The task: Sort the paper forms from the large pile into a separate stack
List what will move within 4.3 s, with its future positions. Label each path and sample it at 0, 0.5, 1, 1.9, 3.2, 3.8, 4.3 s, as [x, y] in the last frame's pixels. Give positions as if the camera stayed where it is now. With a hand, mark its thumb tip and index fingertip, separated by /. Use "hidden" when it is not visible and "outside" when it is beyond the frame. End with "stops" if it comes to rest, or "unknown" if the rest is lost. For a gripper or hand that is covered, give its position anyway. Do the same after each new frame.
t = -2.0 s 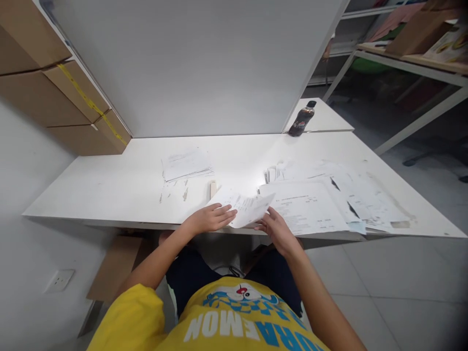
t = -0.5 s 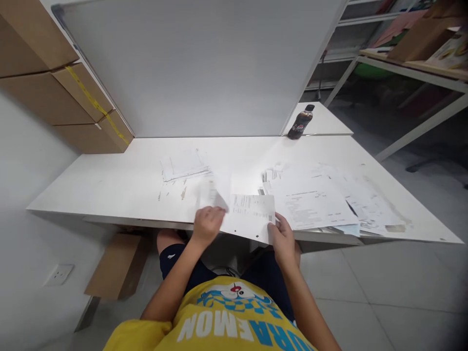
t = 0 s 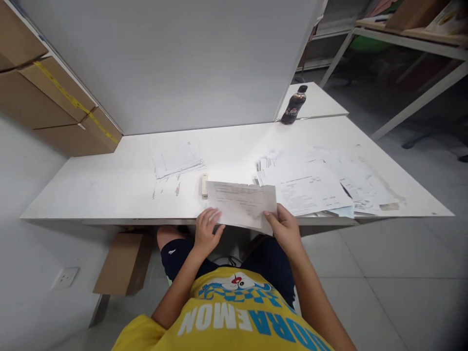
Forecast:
paper forms with punched holes: [241, 206] [240, 212] [233, 213] [234, 219] [233, 216] [267, 198] [296, 188]
left hand: [223, 224]/[223, 212] [206, 209]/[207, 208] [200, 213]/[200, 212] [204, 214]/[195, 201] [206, 205]/[208, 191] [182, 177]/[173, 164] [172, 170]/[175, 173]
right hand: [265, 211]/[262, 205] [263, 213]/[264, 212] [260, 216]/[259, 213] [259, 227]/[261, 216] [261, 221]/[258, 207] [294, 206]/[287, 187] [324, 187]/[335, 171]

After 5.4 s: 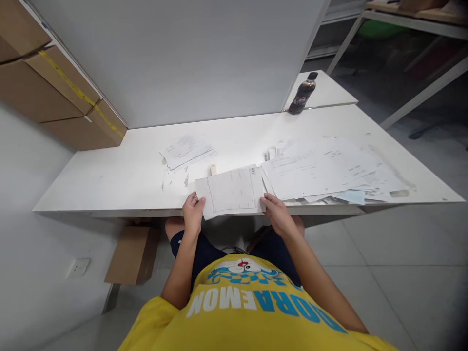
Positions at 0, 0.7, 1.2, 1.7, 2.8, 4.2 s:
paper forms with rectangular border: [230, 191] [232, 199] [234, 200] [236, 202] [236, 179] [241, 197]
small paper slip: hidden hidden hidden [197, 198] [173, 163] [173, 163]
left hand: [204, 196]/[198, 191] [199, 195]/[202, 195] [199, 195]/[201, 201] [189, 185]/[191, 194] [209, 188]/[203, 186] [211, 206]/[206, 195]
right hand: [259, 198]/[258, 197] [262, 201]/[264, 198] [263, 201]/[264, 198] [267, 201]/[267, 197] [265, 187]/[266, 185] [270, 202]/[271, 192]

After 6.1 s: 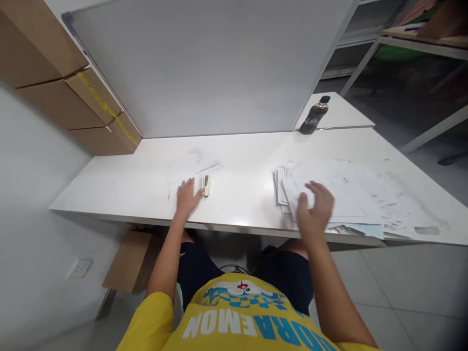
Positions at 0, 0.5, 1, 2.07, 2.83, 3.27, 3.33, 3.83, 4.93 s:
cream stapler: [207, 185] [205, 186] [199, 197] [202, 201] stops
paper forms with large printed box: hidden [207, 163] [207, 163] [189, 173] [196, 174] [199, 176] [199, 178] [250, 192] [262, 201]
left hand: [200, 186]/[192, 177] [205, 191]/[197, 178] [201, 199]/[192, 191] [182, 186]/[187, 185] [189, 188]/[192, 181] [187, 186]/[194, 186] [188, 187]/[195, 187] [216, 217]/[201, 195] [233, 199]/[230, 188]
right hand: [302, 195]/[302, 185] [204, 191]/[207, 182] [208, 178]/[199, 172] [210, 181]/[207, 172] [213, 171]/[210, 165] [218, 165]/[212, 168] [214, 170]/[210, 173] [269, 196]/[271, 193] [276, 214]/[276, 213]

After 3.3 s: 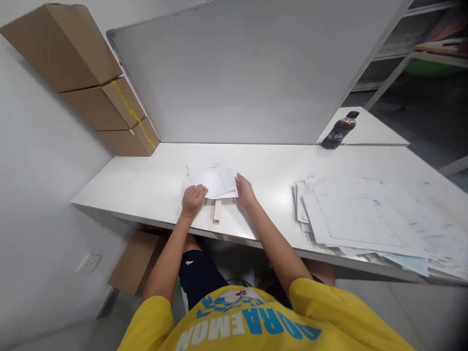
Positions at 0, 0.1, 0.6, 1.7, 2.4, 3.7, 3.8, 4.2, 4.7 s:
cream stapler: [217, 211] [217, 211] [217, 211] [217, 211] [217, 211] [231, 201] [231, 201] [233, 202] [232, 209]
paper forms with large printed box: [216, 182] [216, 185] [272, 204] [282, 214] [267, 224] [259, 235] [259, 236] [263, 234] [360, 214]
left hand: [203, 192]/[209, 192] [204, 193]/[210, 193] [234, 227]/[219, 203] [252, 210]/[247, 198] [236, 228]/[235, 233] [237, 222]/[231, 202] [237, 222]/[231, 204] [238, 222]/[232, 203] [235, 221]/[227, 203]
right hand: [236, 173]/[229, 176] [231, 177]/[227, 180] [291, 210]/[293, 207] [299, 230]/[297, 229] [289, 238]/[284, 240] [278, 247]/[279, 254] [278, 247]/[280, 256] [284, 247]/[291, 261] [393, 221]/[398, 215]

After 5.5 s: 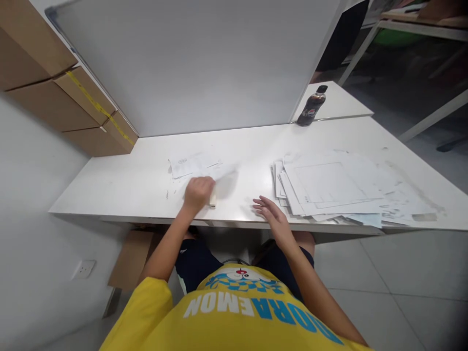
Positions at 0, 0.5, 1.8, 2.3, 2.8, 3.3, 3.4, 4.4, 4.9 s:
paper forms with printed table: [219, 181] [245, 201] [271, 207] [264, 205] [235, 230] [245, 224] [244, 221] [238, 231] [227, 227]
left hand: [212, 184]/[213, 185] [232, 224]/[234, 212] [228, 206]/[227, 202] [230, 218]/[229, 212] [203, 232]/[199, 225] [216, 230]/[209, 225] [217, 230]/[211, 227] [212, 233]/[206, 229] [208, 243]/[209, 236]
right hand: [265, 207]/[257, 198] [267, 209]/[264, 206] [295, 210]/[294, 207] [291, 213]/[292, 210] [263, 235]/[257, 221] [274, 229]/[274, 214] [272, 223]/[273, 208] [225, 207]/[216, 207] [229, 254]/[217, 230]

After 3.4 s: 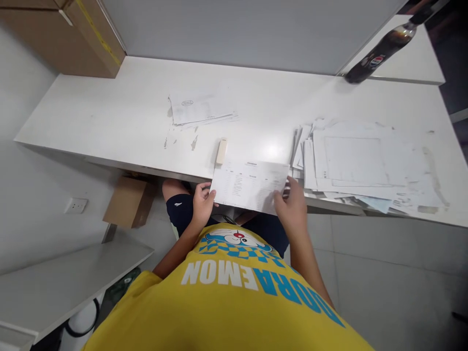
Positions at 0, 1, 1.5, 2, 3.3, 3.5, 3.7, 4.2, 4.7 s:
paper forms with printed table: [249, 185] [240, 195] [236, 190] outside [375, 156] stops
paper forms with oval stamp: hidden hidden [217, 97] [217, 97] [289, 185] [330, 177] [305, 159] [297, 168] [242, 196]
left hand: [217, 190]/[209, 186] [212, 193]/[204, 188] [210, 203]/[211, 196] [208, 123]/[201, 109] [250, 196]/[260, 178] [253, 169]/[228, 138] [244, 165]/[232, 142] [234, 178]/[237, 174] [201, 182]/[198, 174]
right hand: [277, 191]/[282, 176] [229, 167]/[219, 167] [231, 216]/[223, 191] [425, 182]/[425, 161] [293, 186]/[287, 183] [317, 181]/[310, 180] [301, 178]/[301, 171] [297, 178]/[292, 172] [262, 194]/[257, 189]

